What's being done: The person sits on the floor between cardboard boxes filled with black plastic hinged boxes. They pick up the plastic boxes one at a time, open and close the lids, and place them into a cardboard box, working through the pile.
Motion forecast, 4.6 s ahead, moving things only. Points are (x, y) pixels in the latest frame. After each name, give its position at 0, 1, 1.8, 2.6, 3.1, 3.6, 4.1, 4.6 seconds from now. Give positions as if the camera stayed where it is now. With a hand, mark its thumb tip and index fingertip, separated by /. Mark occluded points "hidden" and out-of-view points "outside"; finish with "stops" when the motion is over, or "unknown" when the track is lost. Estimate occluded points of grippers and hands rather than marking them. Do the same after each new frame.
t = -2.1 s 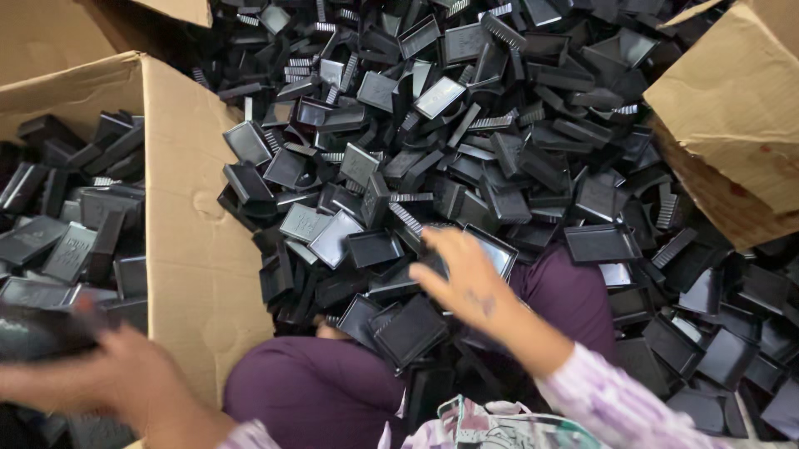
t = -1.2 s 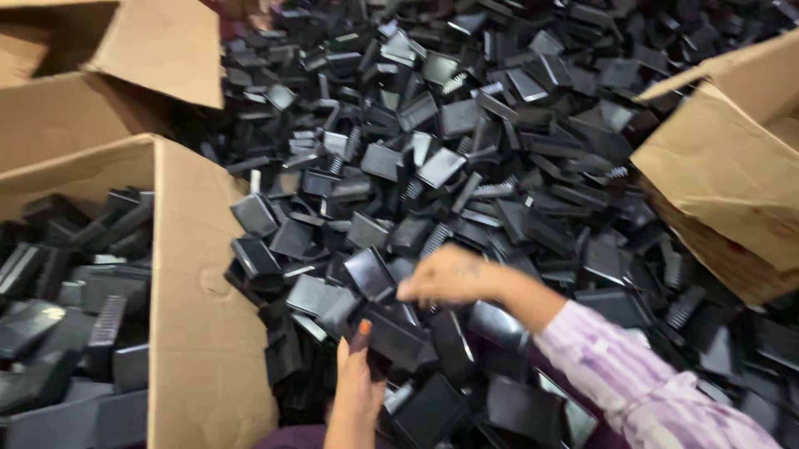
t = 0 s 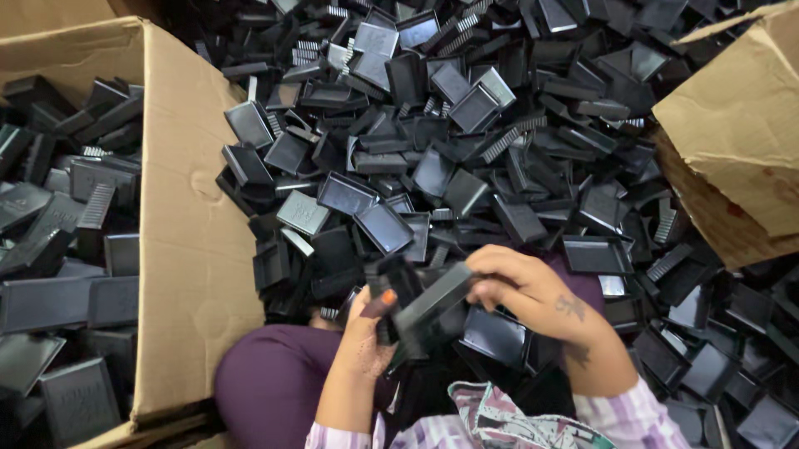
black ribbed case half: (390, 294) (408, 307) (402, 307) (396, 320) (349, 339) (255, 347) (342, 290) (375, 304)
black ribbed plastic case: (434, 306) (439, 330) (438, 341) (435, 303) (419, 326) (75, 93) hidden hidden
black plastic case lid: hidden hidden hidden hidden hidden (329, 168) (401, 238) (401, 303)
left hand: (391, 292)/(403, 272) (429, 301)/(431, 284) (435, 346)/(433, 288) (444, 349)/(423, 294) (396, 343)/(376, 327) (246, 345)/(229, 328) (368, 307)/(337, 277) (360, 314)/(370, 277)
right hand: (477, 287)/(461, 275) (437, 384)/(437, 273) (431, 390)/(439, 285) (443, 366)/(453, 275) (429, 359)/(436, 333) (324, 187)/(333, 161) (408, 255)/(409, 227) (414, 324)/(409, 269)

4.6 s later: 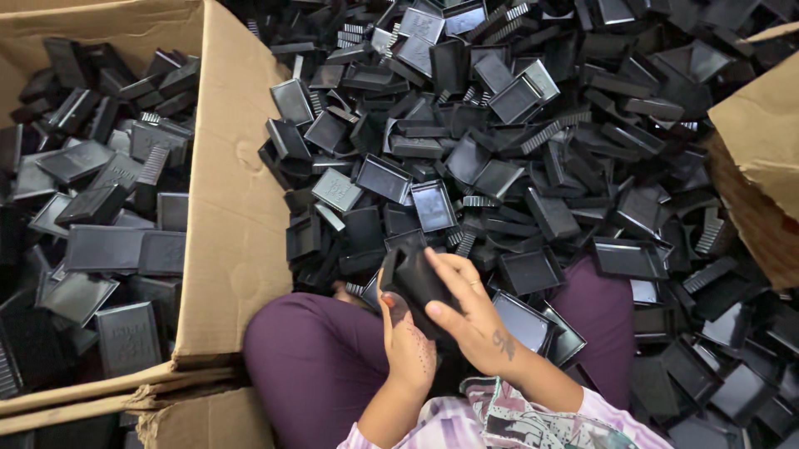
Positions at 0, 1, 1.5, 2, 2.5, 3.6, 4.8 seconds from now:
black plastic case lid: hidden (492, 183) (480, 230) (443, 270) (436, 283) hidden hidden
left hand: (383, 293)/(395, 259) (168, 228)/(89, 194) (395, 270)/(427, 239) (437, 307)/(423, 239) (433, 298)/(408, 248) (332, 244)/(304, 227) (432, 358)/(431, 299)
right hand: (435, 307)/(434, 254) (476, 204)/(490, 162) (470, 264)/(492, 202) (449, 318)/(449, 249) (434, 329)/(442, 262) (473, 267)/(493, 229) (538, 296)/(574, 253)

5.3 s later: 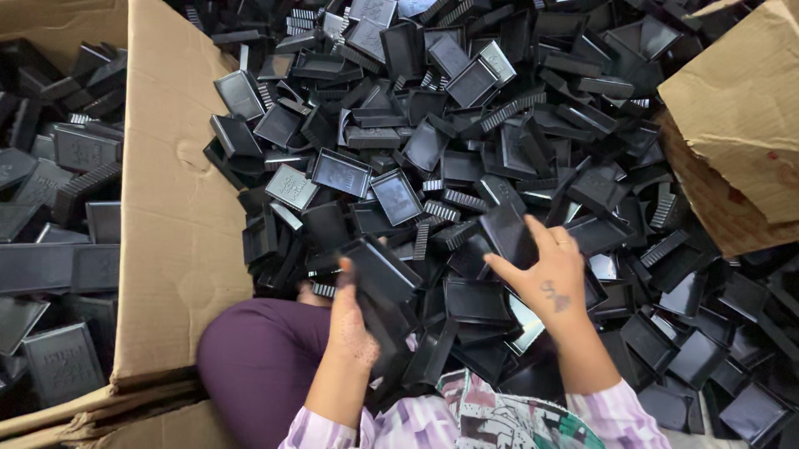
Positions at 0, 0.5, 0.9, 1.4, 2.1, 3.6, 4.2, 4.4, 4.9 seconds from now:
black ribbed case half: (382, 274) (403, 269) (406, 276) (394, 291) hidden hidden hidden hidden hidden
black plastic case lid: (508, 233) (429, 275) (427, 284) (406, 287) hidden hidden hidden hidden hidden
black plastic case half: hidden hidden hidden hidden (298, 242) (372, 286) (371, 270) (387, 267) (49, 245)
left hand: (349, 264)/(380, 250) (421, 298)/(410, 252) (427, 297)/(411, 253) (383, 284)/(405, 281) (239, 216)/(271, 217) (355, 287)/(375, 280) (392, 283)/(372, 253) (411, 299)/(380, 247) (119, 256)/(69, 229)
right hand: (489, 264)/(528, 217) (432, 310)/(438, 253) (427, 334)/(432, 264) (402, 315)/(405, 276) (475, 321)/(469, 274) (417, 274)/(408, 239) (414, 298)/(406, 252) (410, 315)/(402, 265) (453, 276)/(447, 235)

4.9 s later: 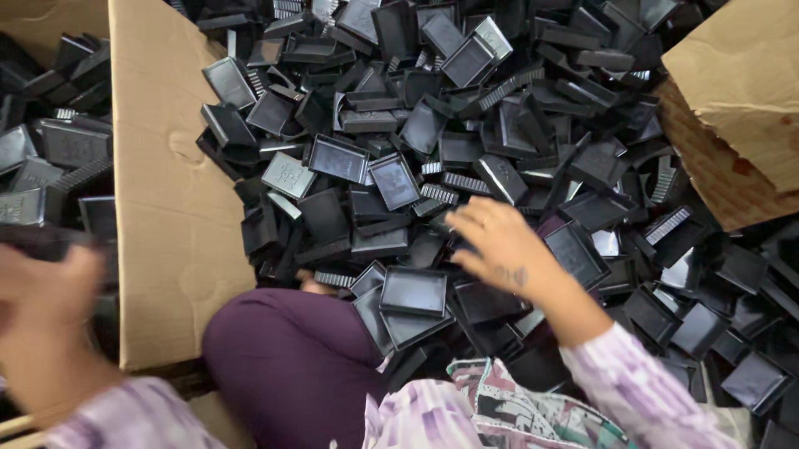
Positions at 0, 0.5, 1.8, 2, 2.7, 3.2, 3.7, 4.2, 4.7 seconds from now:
black ribbed case half: (413, 292) (408, 295) (379, 326) (126, 299) hidden hidden hidden hidden hidden
black plastic case lid: hidden (459, 242) (391, 335) hidden hidden hidden hidden hidden hidden
glossy black case lid: hidden hidden (462, 263) (462, 263) (502, 240) (420, 289) (428, 286) (437, 294) (164, 250)
black plastic case half: hidden hidden hidden (404, 329) (419, 326) (393, 276) (399, 278) (425, 293) hidden
left hand: (116, 252)/(63, 226) (398, 321)/(411, 265) (338, 268)/(345, 283) (89, 297)/(72, 306) (408, 369)/(410, 307) (371, 301)/(393, 252) (374, 287)/(400, 246) (419, 292)/(432, 263) (252, 258)/(161, 258)
right hand: (456, 259)/(448, 218) (468, 276)/(473, 243) (393, 355)/(405, 320) (422, 314)/(421, 295) (524, 259)/(479, 224) (412, 338)/(431, 259) (430, 324)/(437, 254) (442, 312)/(442, 261) (465, 317)/(454, 254)

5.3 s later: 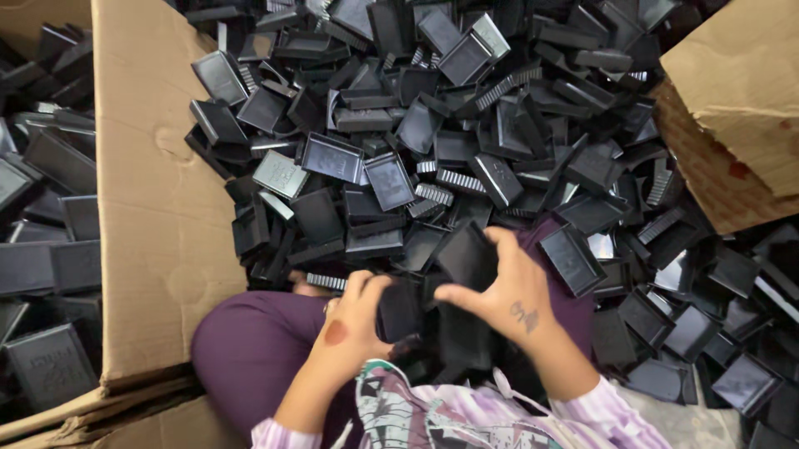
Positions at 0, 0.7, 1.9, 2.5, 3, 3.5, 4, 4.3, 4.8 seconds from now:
black ribbed case half: (399, 309) (372, 290) hidden hidden hidden hidden hidden hidden hidden
black plastic case lid: (466, 256) (388, 300) hidden hidden hidden hidden hidden hidden hidden
black ribbed plastic case: hidden hidden (446, 291) (461, 289) (438, 322) (324, 255) (33, 195) stops
black plastic case half: hidden hidden hidden hidden (318, 216) (317, 215) (316, 215) (356, 266) (394, 267)
glossy black case lid: hidden hidden hidden hidden (431, 244) (431, 244) (430, 246) (432, 248) (427, 286)
left hand: (405, 354)/(390, 282) (346, 286)/(379, 266) (389, 263)/(390, 236) (434, 268)/(430, 228) (420, 289)/(447, 283) (361, 291)/(316, 263) (329, 266)/(321, 241) (341, 262)/(338, 231) (396, 260)/(417, 259)
right hand: (440, 291)/(488, 231) (399, 345)/(398, 277) (465, 303)/(454, 274) (448, 278)/(472, 250) (423, 296)/(422, 273) (446, 262)/(445, 245) (424, 291)/(432, 264) (445, 278)/(440, 255) (409, 305)/(426, 241)

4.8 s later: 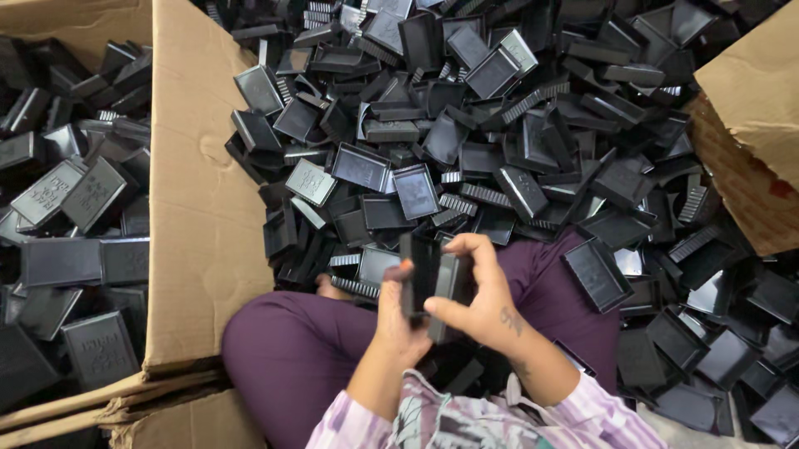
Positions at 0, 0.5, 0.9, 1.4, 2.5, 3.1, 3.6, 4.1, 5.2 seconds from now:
black plastic case half: (416, 274) (454, 277) (463, 283) (298, 251) hidden hidden hidden hidden hidden
glossy black case lid: (448, 294) (472, 289) (472, 286) hidden hidden hidden hidden hidden hidden
left hand: (417, 268)/(438, 267) (451, 270)/(459, 257) (455, 283)/(470, 278) (319, 278)/(301, 251) (72, 250)/outside (104, 236)/(35, 208) (43, 244)/outside (56, 264)/(25, 289) (387, 295)/(375, 270)
right hand: (430, 312)/(448, 249) (456, 288)/(450, 231) (460, 277)/(457, 246) (304, 201)/(326, 207) outside (25, 148)/(7, 137) (103, 170)/(104, 140) (307, 338)/(270, 322) (482, 300)/(479, 273)

